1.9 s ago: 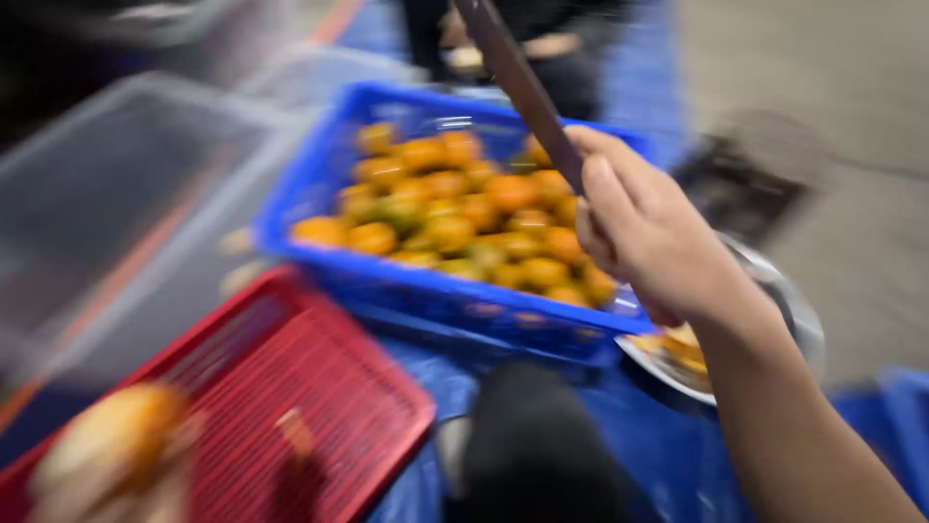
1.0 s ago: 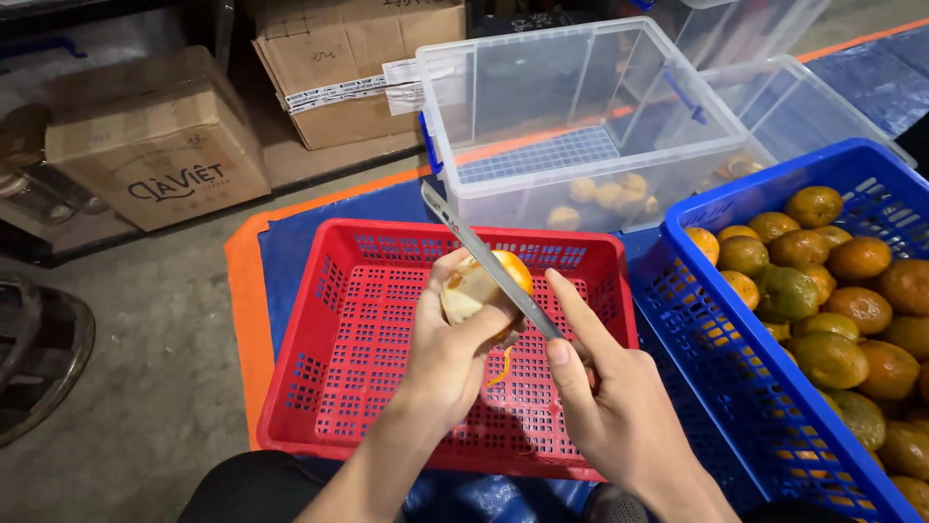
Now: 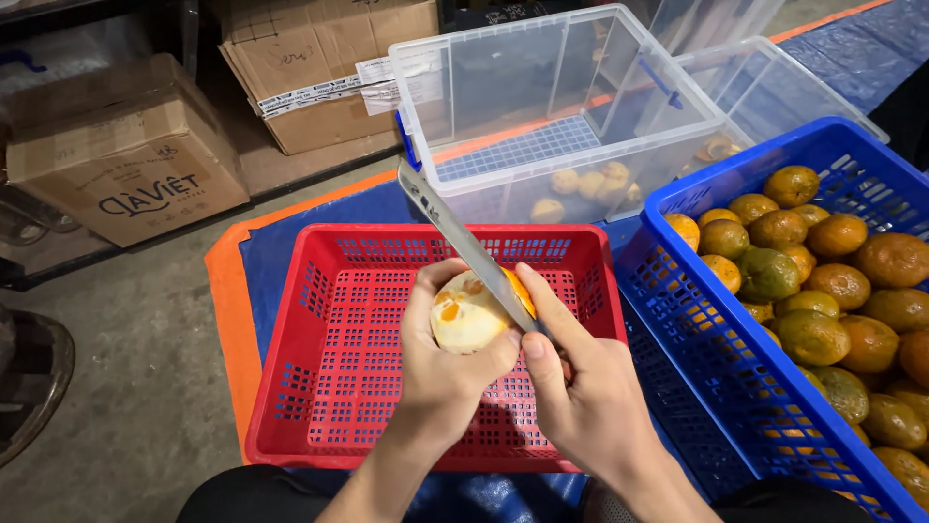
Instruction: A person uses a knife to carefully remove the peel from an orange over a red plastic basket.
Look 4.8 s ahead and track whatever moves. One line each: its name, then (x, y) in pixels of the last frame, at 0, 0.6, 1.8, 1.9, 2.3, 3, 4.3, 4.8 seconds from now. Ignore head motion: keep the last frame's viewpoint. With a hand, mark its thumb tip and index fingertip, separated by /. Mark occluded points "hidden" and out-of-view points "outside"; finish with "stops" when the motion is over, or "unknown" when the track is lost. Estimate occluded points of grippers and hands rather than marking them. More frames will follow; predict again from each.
steel knife with reddish handle: (491, 276) (508, 259) (511, 258) (508, 262) (509, 261) (541, 254) (511, 262) (530, 261)
partly peeled orange: (476, 311) (473, 314) (472, 307) (471, 311) (468, 304) (492, 285) (480, 299) (486, 304)
long strip of orange peel: hidden hidden (548, 314) (546, 315) (542, 307) (571, 287) (543, 322) (557, 334)
left hand: (518, 333)/(466, 273) (502, 343)/(481, 273) (515, 335)/(473, 291) (516, 340)/(477, 293) (507, 336)/(474, 285) (517, 309)/(501, 264) (513, 306)/(481, 269) (516, 317)/(487, 271)
right hand: (532, 344)/(530, 272) (552, 335)/(540, 319) (555, 347)/(534, 282) (551, 347)/(536, 280) (548, 343)/(532, 277) (567, 310)/(569, 370) (549, 346)/(541, 280) (564, 339)/(533, 280)

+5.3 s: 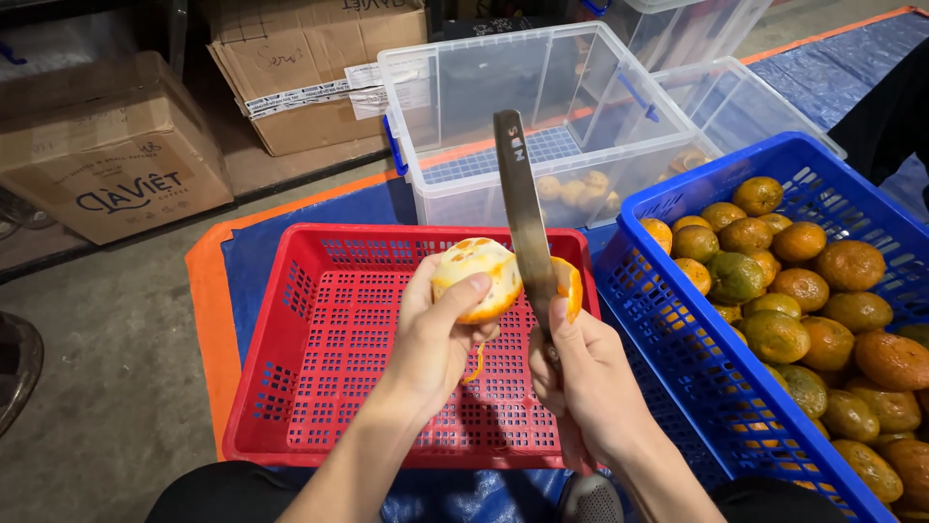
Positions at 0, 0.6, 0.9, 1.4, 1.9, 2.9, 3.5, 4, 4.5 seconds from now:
steel knife with reddish handle: (533, 254) (495, 255) (513, 253) (543, 261) (478, 264) (523, 252) (507, 267) (493, 265) (513, 256)
partly peeled orange: (476, 280) (463, 287) (473, 295) (479, 284) (457, 284) (480, 295) (479, 293) (469, 300) (479, 304)
long strip of orange peel: (569, 288) (512, 335) (554, 351) (599, 308) (500, 343) (547, 355) (537, 354) (526, 365) (536, 352)
left hand: (487, 283)/(477, 261) (501, 295)/(461, 263) (512, 308)/(481, 269) (495, 290)/(486, 259) (491, 290)/(456, 259) (511, 312)/(479, 265) (512, 293)/(494, 279) (509, 317)/(465, 265) (511, 321)/(478, 267)
right hand: (555, 300)/(553, 369) (525, 334)/(520, 273) (536, 325)/(524, 310) (563, 301)/(553, 383) (523, 346)/(525, 278) (531, 336)/(524, 299) (541, 340)/(531, 290) (539, 366)/(527, 277) (538, 346)/(527, 277)

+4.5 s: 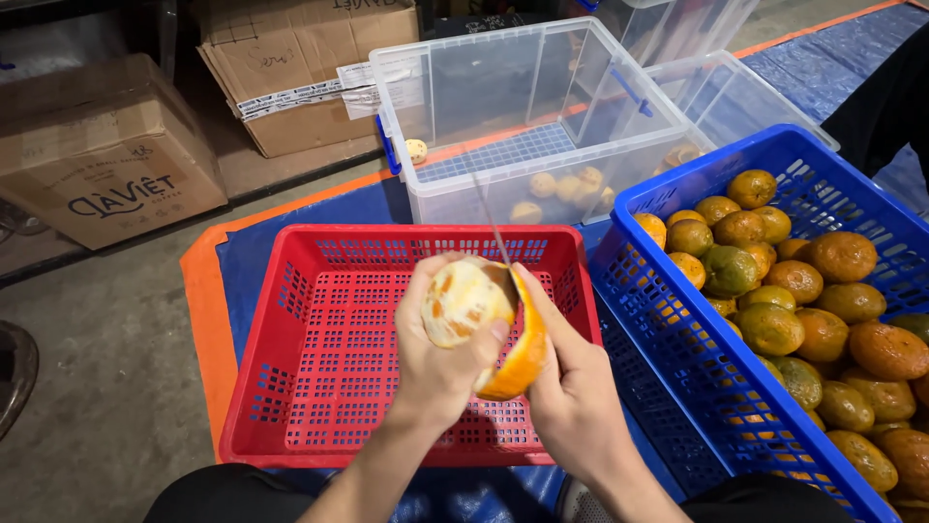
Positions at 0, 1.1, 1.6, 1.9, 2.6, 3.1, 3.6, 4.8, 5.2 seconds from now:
steel knife with reddish handle: (502, 253) (476, 283) (472, 283) (477, 289) (527, 260) (482, 286) (471, 300) (517, 255) (506, 262)
partly peeled orange: (469, 302) (465, 302) (463, 306) (467, 321) (478, 312) (473, 314) (471, 317) (488, 312) (483, 326)
long strip of orange peel: (527, 349) (532, 377) (531, 379) (548, 400) (577, 394) (547, 391) (546, 409) (573, 397) (559, 387)
left hand: (501, 319)/(468, 265) (504, 318)/(479, 274) (495, 327)/(488, 297) (493, 356)/(493, 299) (501, 357)/(507, 282) (504, 332)/(494, 302) (503, 358)/(494, 335) (517, 329)/(516, 291) (496, 300)/(498, 311)
right hand: (528, 343)/(517, 274) (532, 365)/(527, 276) (541, 371)/(528, 285) (534, 374)/(522, 289) (556, 337)/(551, 372) (532, 358)/(525, 286) (524, 372)/(528, 288) (552, 337)/(543, 317) (539, 345)/(517, 311)

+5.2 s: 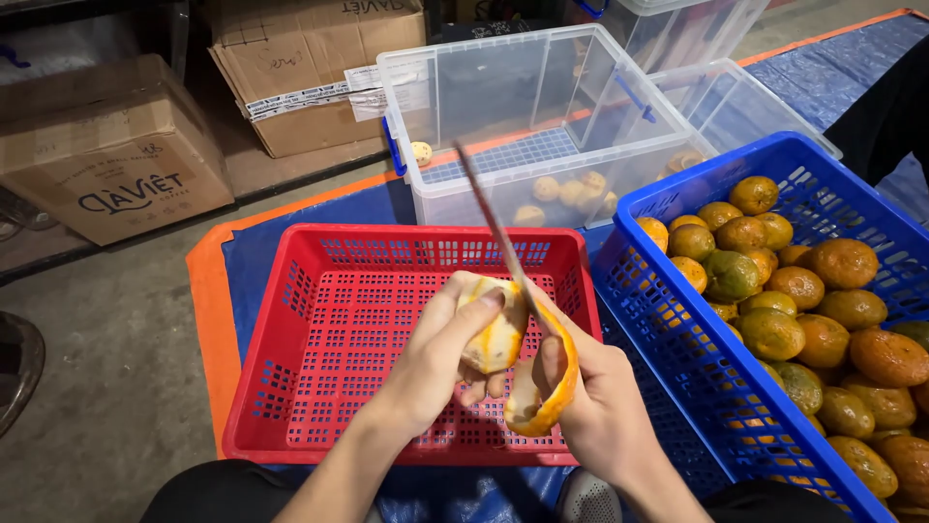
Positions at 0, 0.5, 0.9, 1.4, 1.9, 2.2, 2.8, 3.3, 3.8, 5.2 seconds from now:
steel knife with reddish handle: (511, 261) (463, 321) (483, 306) (482, 298) (521, 263) (481, 303) (474, 307) (480, 297) (497, 275) (482, 283)
partly peeled orange: (488, 324) (475, 319) (482, 335) (480, 342) (504, 320) (491, 325) (487, 329) (482, 327) (498, 312) (480, 337)
long strip of orange peel: (562, 385) (542, 421) (558, 431) (562, 432) (577, 386) (561, 412) (562, 428) (568, 427) (575, 410) (582, 436)
left hand: (501, 299)/(503, 310) (501, 353)/(495, 298) (510, 360)/(506, 301) (501, 371)/(504, 305) (521, 337)/(520, 298) (491, 317)/(499, 295) (504, 338)/(504, 288) (499, 339)/(503, 287) (501, 326)/(510, 288) (488, 351)/(480, 288)
right hand: (542, 343)/(521, 310) (532, 391)/(534, 295) (528, 376)/(530, 291) (529, 376)/(520, 295) (554, 341)/(536, 284) (535, 367)/(540, 285) (524, 379)/(530, 294) (528, 372)/(530, 294) (537, 354)/(540, 285) (528, 373)/(525, 293)

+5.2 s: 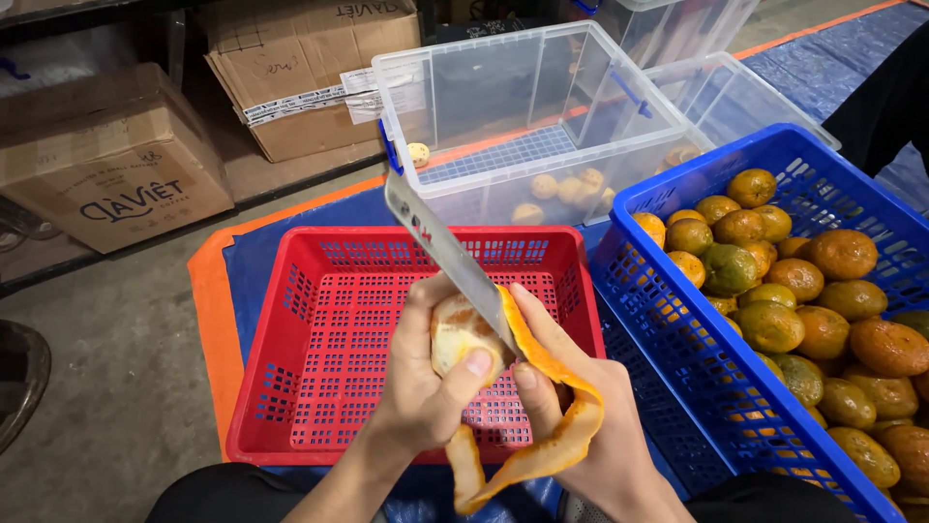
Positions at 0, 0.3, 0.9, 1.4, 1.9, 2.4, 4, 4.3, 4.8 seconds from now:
steel knife with reddish handle: (472, 283) (488, 265) (429, 335) (424, 340) (428, 332) (448, 317) hidden hidden hidden
partly peeled orange: (470, 337) (481, 314) (469, 321) (461, 318) (459, 316) (467, 317) (454, 311) (446, 317) (425, 316)
long strip of orange peel: (573, 433) (575, 412) (537, 430) (548, 436) (552, 430) (564, 416) (840, 351) outside outside
left hand: (479, 350)/(469, 288) (488, 340)/(478, 267) (446, 290)/(484, 280) (446, 295)/(470, 275) (442, 306)/(463, 278) (458, 315)/(468, 282) (424, 280)/(488, 285) (434, 285)/(494, 300) (454, 295)/(452, 327)
right hand: (519, 372)/(516, 292) (529, 347)/(523, 286) (503, 412)/(537, 287) (483, 409)/(516, 302) (486, 408)/(515, 308) (491, 393)/(516, 299) outside unknown

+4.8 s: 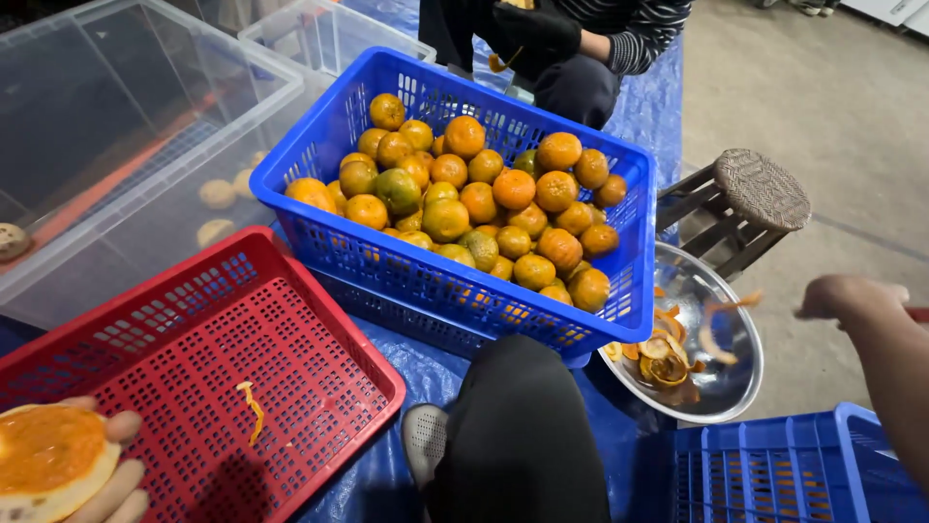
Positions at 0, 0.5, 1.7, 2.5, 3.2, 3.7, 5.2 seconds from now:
steel knife with reddish handle: hidden hidden outside outside outside outside (148, 346)
partly peeled orange: (46, 462) (61, 443) outside outside outside outside outside
left hand: (88, 403)/(103, 443) outside/(76, 405) outside outside outside outside/(2, 479) outside/(37, 473)

